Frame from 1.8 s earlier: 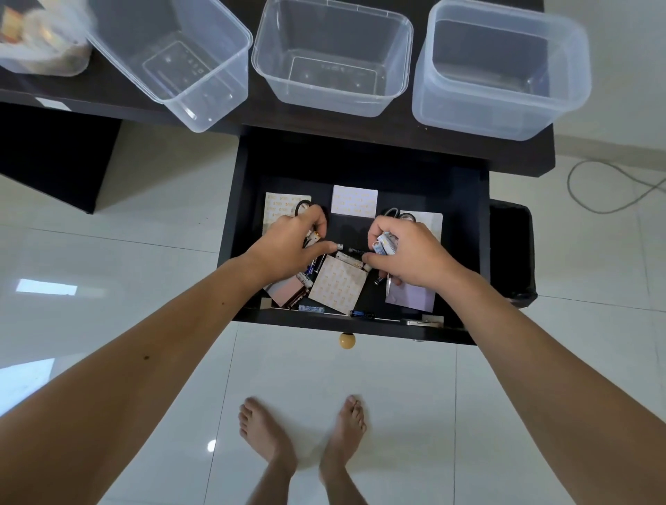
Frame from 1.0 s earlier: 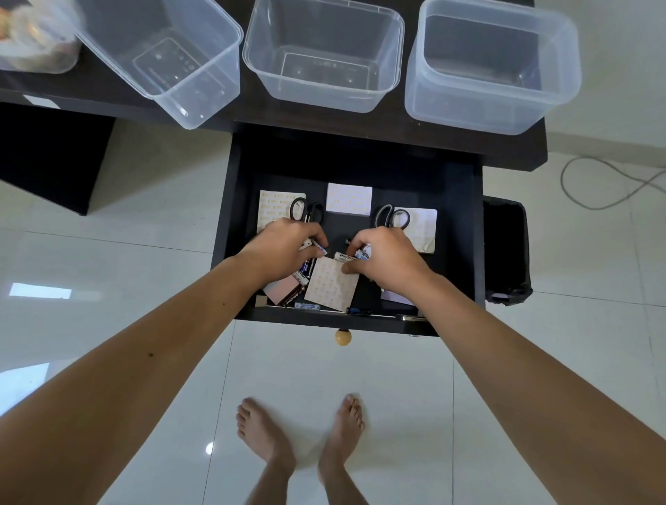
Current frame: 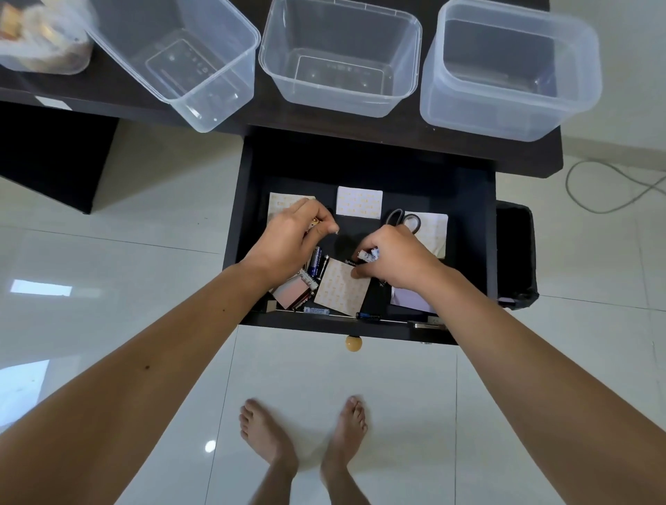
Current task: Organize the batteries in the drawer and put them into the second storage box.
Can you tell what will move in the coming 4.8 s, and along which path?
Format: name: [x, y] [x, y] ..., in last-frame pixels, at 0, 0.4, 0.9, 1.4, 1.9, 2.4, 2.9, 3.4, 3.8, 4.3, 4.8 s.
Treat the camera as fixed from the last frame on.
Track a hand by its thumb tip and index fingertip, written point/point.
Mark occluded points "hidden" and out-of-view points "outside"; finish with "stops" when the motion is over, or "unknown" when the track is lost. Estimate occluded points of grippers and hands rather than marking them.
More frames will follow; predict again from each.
handful of batteries: [312, 224] [312, 233] [358, 252] [366, 255] [339, 238] [326, 236] [306, 238] [290, 251] [298, 268] stops
handful of batteries: [368, 254] [381, 245] [432, 250] [423, 265] [400, 273] [405, 266] [391, 259] [348, 242] [348, 245] [344, 247] [358, 232]
left hand: [331, 225]/[330, 227] [338, 236]/[328, 235] [377, 259]/[369, 254] [384, 266]/[372, 255] [356, 237]/[355, 240] [342, 237]/[352, 208] [332, 237]/[333, 239] [316, 259]/[300, 253] [308, 287]/[310, 259] [304, 288]/[309, 270] [309, 282]/[309, 267]
right hand: [353, 272]/[355, 259] [364, 260]/[360, 244] [405, 264]/[408, 259] [397, 280]/[402, 272] [386, 285]/[380, 272] [380, 283]/[380, 274] [369, 272]/[365, 263] [321, 265]/[317, 238] [328, 265]/[326, 250] [330, 264]/[321, 254] [335, 254]/[340, 241]

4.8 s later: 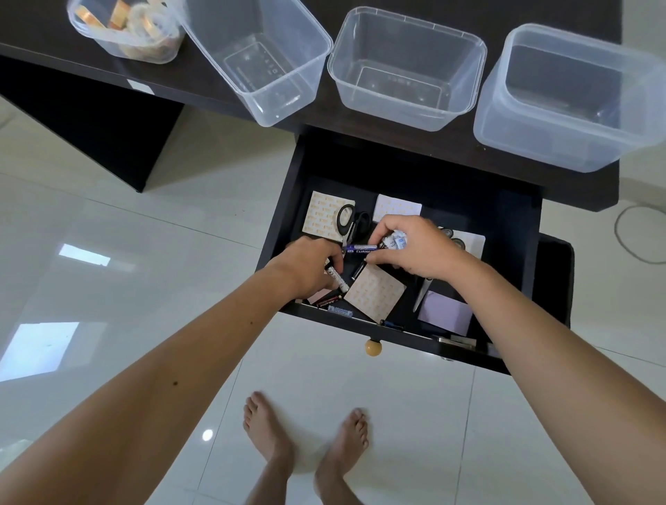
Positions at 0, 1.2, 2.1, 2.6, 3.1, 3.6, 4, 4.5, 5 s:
handful of batteries: [332, 270] [342, 246] [345, 257] [342, 269] [332, 281] [332, 284] [336, 278] [310, 226] [302, 220]
handful of batteries: [392, 241] [435, 275] [414, 308] [424, 298] [420, 300] [412, 291] [395, 292] [360, 294] [371, 290]
left hand: [337, 282]/[339, 268] [364, 256]/[382, 232] [362, 273]/[355, 262] [355, 285]/[359, 282] [335, 302]/[348, 291] [326, 305]/[344, 294] [343, 302]/[348, 291] [328, 237]/[337, 229] [320, 226]/[332, 220]
right hand: [367, 259]/[373, 247] [407, 271]/[407, 264] [399, 325]/[381, 316] [399, 313]/[386, 301] [395, 315]/[396, 304] [385, 308]/[383, 297] [376, 311]/[368, 300] [341, 310]/[334, 305] [347, 310]/[351, 308]

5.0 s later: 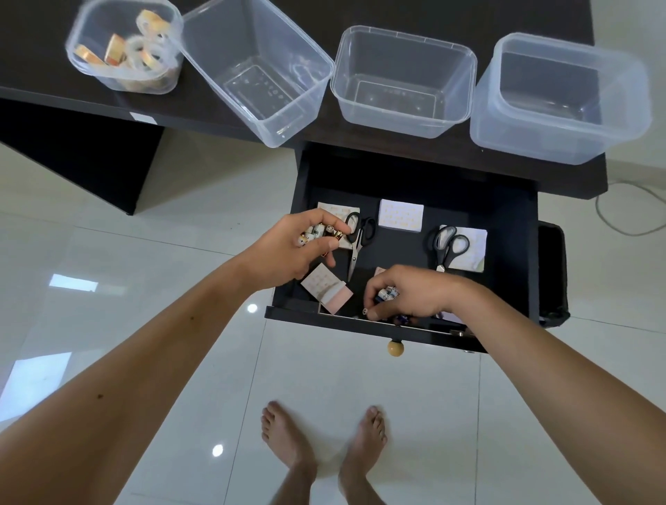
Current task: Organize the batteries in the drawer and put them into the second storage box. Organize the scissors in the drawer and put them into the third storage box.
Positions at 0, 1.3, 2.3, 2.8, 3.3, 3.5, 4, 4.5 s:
handful of batteries: [317, 234] outside hidden hidden hidden hidden hidden hidden
handful of batteries: [387, 294] [277, 19] hidden hidden hidden hidden hidden hidden
left hand: [335, 239]/[346, 231] outside outside [296, 109]/[296, 87] [373, 240]/[370, 228] [364, 247]/[353, 236] [360, 261]/[349, 269] [362, 260]/[355, 249]
right hand: [367, 315]/[370, 312] [246, 30]/[256, 20] [258, 15]/outside [365, 125]/[367, 103] [446, 253]/[449, 242] [440, 264]/[446, 255] [436, 279]/[441, 282] [438, 275]/[443, 276]

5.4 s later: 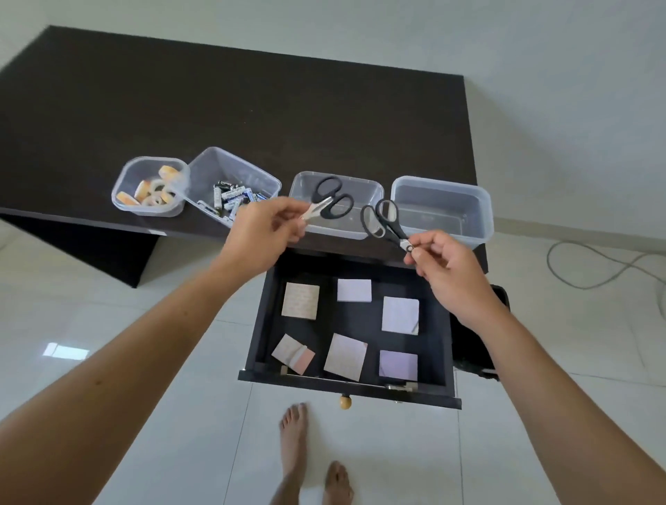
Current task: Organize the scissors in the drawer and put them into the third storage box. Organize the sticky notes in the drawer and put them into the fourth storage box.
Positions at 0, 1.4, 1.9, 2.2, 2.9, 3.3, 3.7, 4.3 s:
black-handled scissors: [324, 204] [340, 225] stops
black and grey scissors: [395, 233] [334, 215] stops
cream patterned sticky note pad: [301, 301] [301, 301] [301, 301] [301, 301] [305, 302] [313, 312] [314, 315] [320, 322]
pale pink square sticky note pad: [346, 356] [346, 356] [346, 356] [346, 356] [345, 357] [346, 357] [348, 357] [352, 323]
left hand: [296, 223]/[304, 210] [297, 221]/[298, 203] [317, 291]/[319, 270] [322, 330]/[324, 313] [310, 325]/[299, 283] [317, 334]/[304, 292] [319, 337]/[315, 297] [329, 348]/[331, 303]
right hand: [415, 252]/[407, 246] [344, 207]/[343, 199] [363, 243]/[362, 237] [379, 313]/[378, 305] [358, 358]/[359, 340] [360, 358]/[358, 344] [359, 356]/[360, 342] [366, 316]/[359, 304]

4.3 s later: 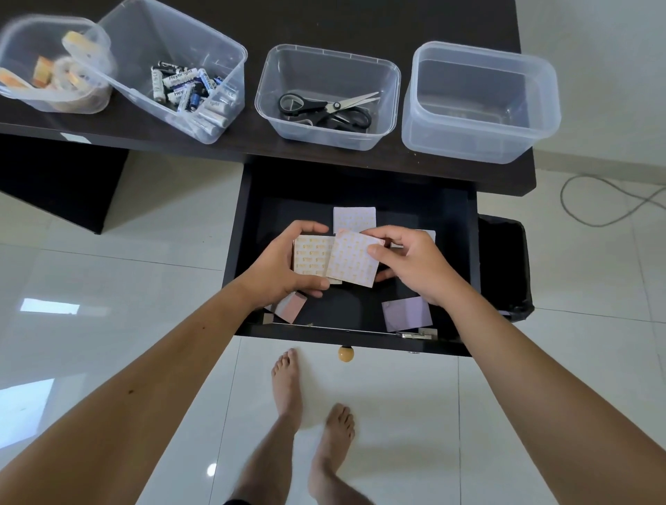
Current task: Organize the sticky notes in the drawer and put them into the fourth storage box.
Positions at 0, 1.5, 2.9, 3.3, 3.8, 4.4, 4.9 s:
cream patterned sticky note pad: [313, 257] [296, 247] [297, 244] [291, 253] [293, 250] [299, 247] hidden
pale pink square sticky note pad: [354, 258] [321, 246] hidden hidden hidden hidden hidden
whitish square sticky note pad: [428, 236] [406, 248] [329, 243] [315, 259] [319, 258] [330, 267] [329, 274]
lilac patterned sticky note pad: [355, 220] [355, 220] [355, 220] [352, 220] [364, 216] [333, 241] [333, 246]
left hand: [325, 290]/[326, 234] [323, 270]/[322, 224] [329, 263]/[327, 220] [315, 270]/[321, 238] [317, 267]/[321, 237] [325, 265]/[326, 225] [323, 270]/[327, 231]
right hand: [371, 249]/[362, 235] [391, 269]/[396, 229] [347, 239]/[354, 215] [367, 229]/[366, 214] [370, 238]/[376, 206] [347, 263]/[345, 221] [403, 312]/[393, 296]

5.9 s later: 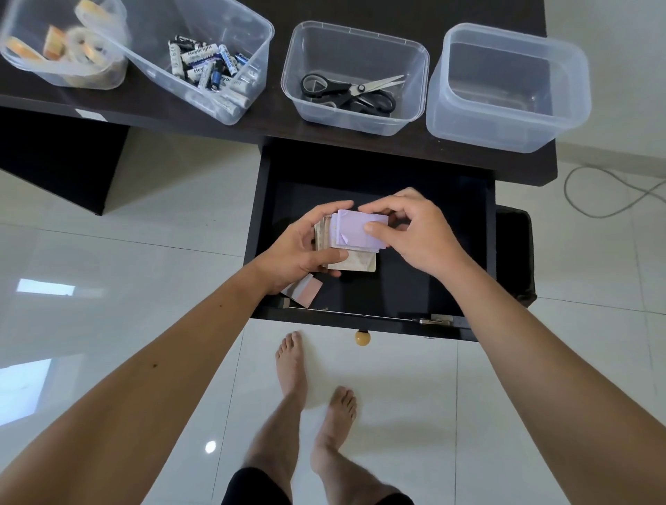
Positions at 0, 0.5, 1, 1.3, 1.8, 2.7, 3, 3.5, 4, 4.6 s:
whitish square sticky note pad: [355, 261] [311, 243] [269, 226] [270, 226] [289, 227] [525, 201] [600, 147] [546, 80] hidden hidden
purple sticky note pad: [360, 230] [304, 212] [248, 196] [248, 197] [283, 185] hidden hidden hidden hidden hidden
pink and beige sticky note pad: [303, 289] [303, 289] [292, 283] [294, 284] [349, 215] [534, 137] [627, 73] [565, 26] [513, 73] [503, 84]
left hand: [347, 257]/[350, 208] [301, 239]/[299, 192] [257, 229]/[245, 182] [257, 230]/[246, 182] [289, 222]/[283, 169] [514, 192]/[515, 107] [633, 115]/[575, 34] [557, 21]/[529, 26] [512, 65]/[484, 52] [492, 70]/[471, 80]
right hand: [368, 225]/[362, 209] [352, 208]/[346, 199] [296, 283]/[293, 267] [303, 282]/[296, 269] [373, 206]/[352, 188] [576, 131]/[550, 117] [663, 72]/[612, 79] [603, 14]/[567, 26] [528, 69]/[515, 78] [519, 63]/[511, 82]

